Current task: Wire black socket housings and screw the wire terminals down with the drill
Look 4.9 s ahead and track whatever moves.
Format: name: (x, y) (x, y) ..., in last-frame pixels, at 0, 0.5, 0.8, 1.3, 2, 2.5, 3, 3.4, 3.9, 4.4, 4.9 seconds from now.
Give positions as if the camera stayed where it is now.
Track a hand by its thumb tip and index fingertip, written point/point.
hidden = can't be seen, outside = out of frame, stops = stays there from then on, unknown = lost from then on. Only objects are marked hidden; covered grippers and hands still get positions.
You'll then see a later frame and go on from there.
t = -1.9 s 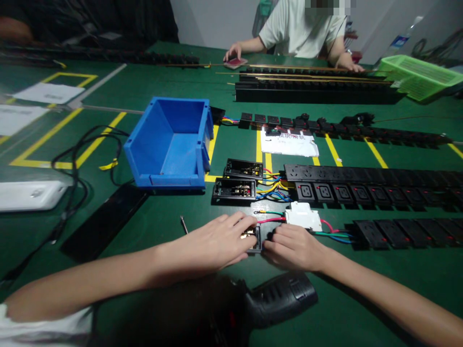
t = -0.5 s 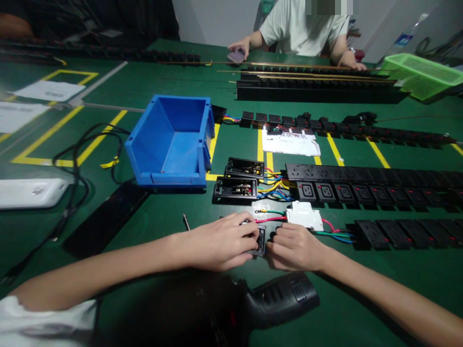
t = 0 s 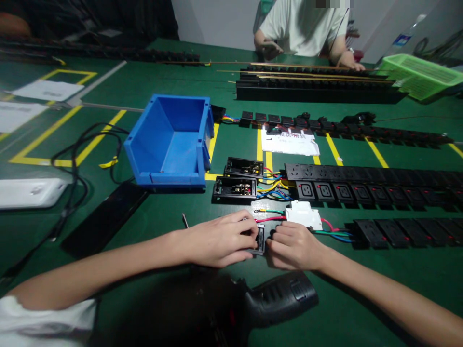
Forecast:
black socket housing with brass terminals: (251, 240) (253, 238) (252, 238) (242, 237) stops
left hand: (252, 258)/(257, 251) (257, 256)/(260, 248) (256, 256)/(257, 247) (241, 205)/(238, 204) (215, 160)/(199, 143) (217, 164)/(201, 165) (218, 166)/(197, 179) (218, 166)/(196, 180) (212, 179)/(193, 181) (199, 179)/(195, 180) (196, 171)/(196, 177)
right hand: (269, 254)/(275, 249) (270, 248)/(276, 246) (270, 248)/(275, 246) (275, 245)/(275, 244) stops

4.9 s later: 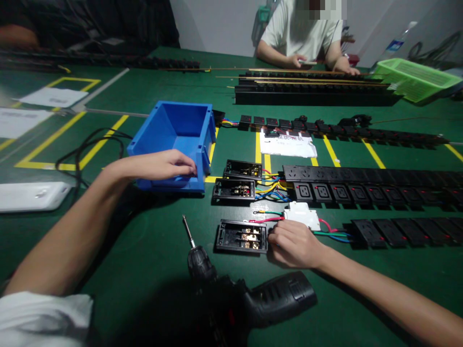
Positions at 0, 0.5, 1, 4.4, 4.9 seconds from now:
blue plastic parts bin: (174, 147) (174, 147) (174, 147) hidden (172, 120)

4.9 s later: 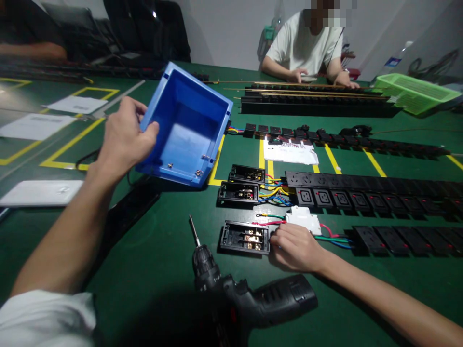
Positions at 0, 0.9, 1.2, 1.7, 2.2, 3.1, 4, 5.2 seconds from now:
blue plastic parts bin: (184, 127) (181, 143) (180, 149) stops
left hand: (156, 125)/(144, 110) (160, 136)/(151, 129) (162, 144)/(149, 135) (206, 173)/(203, 179) (216, 182)/(211, 177) (213, 180)/(204, 177) (211, 181)/(205, 178) (214, 179)/(205, 178)

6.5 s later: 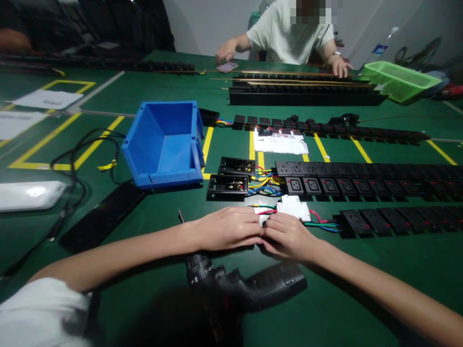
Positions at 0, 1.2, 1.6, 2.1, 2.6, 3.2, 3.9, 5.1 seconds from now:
left hand: (262, 242)/(261, 239) (255, 239)/(256, 237) (256, 241)/(255, 240) (247, 240)/(255, 244) (245, 234)/(245, 237) (244, 235)/(249, 235) (249, 236)/(255, 236) (251, 239)/(255, 238)

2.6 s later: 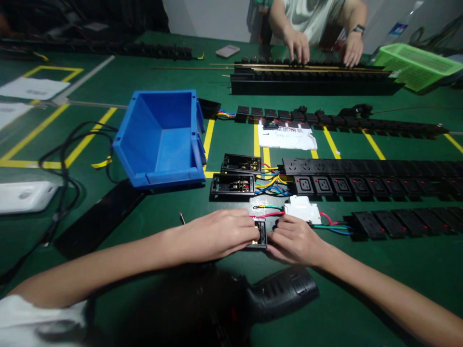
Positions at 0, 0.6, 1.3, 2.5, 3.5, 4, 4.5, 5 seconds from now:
black socket housing with brass terminals: (257, 234) (258, 231) (260, 233) (259, 236) (262, 240) stops
left hand: (253, 242)/(253, 243) (252, 242)/(257, 241) (258, 244)/(263, 243) (260, 249)/(264, 246) (261, 246)/(258, 253) (265, 247)/(260, 252) (258, 255)/(257, 251) (258, 255)/(256, 252)
right hand: (268, 244)/(272, 242) (270, 241)/(274, 241) (271, 242)/(278, 244) (272, 240)/(282, 246) (274, 243)/(284, 248) (273, 245)/(282, 248) stops

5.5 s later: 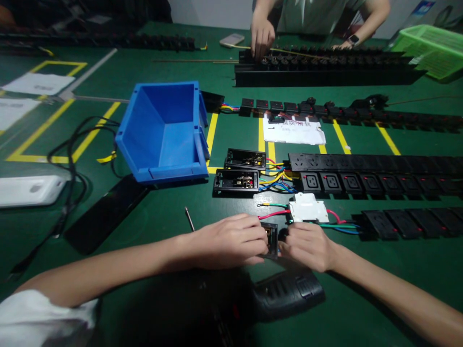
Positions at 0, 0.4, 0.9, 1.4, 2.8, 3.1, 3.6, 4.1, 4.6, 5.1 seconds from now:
black socket housing with brass terminals: (269, 240) (269, 242) (267, 240) (268, 242) (259, 240) stops
left hand: (263, 260)/(262, 254) (262, 258)/(260, 255) (261, 254)/(256, 253) (260, 258)/(259, 252) stops
right hand: (280, 251)/(291, 255) (277, 251)/(287, 252) (277, 249)/(284, 250) (275, 250)/(284, 250) (274, 249)/(285, 249) (278, 250)/(288, 251) (277, 247)/(282, 247) (280, 250)/(287, 250) (278, 250)/(284, 248) (277, 251)/(283, 247)

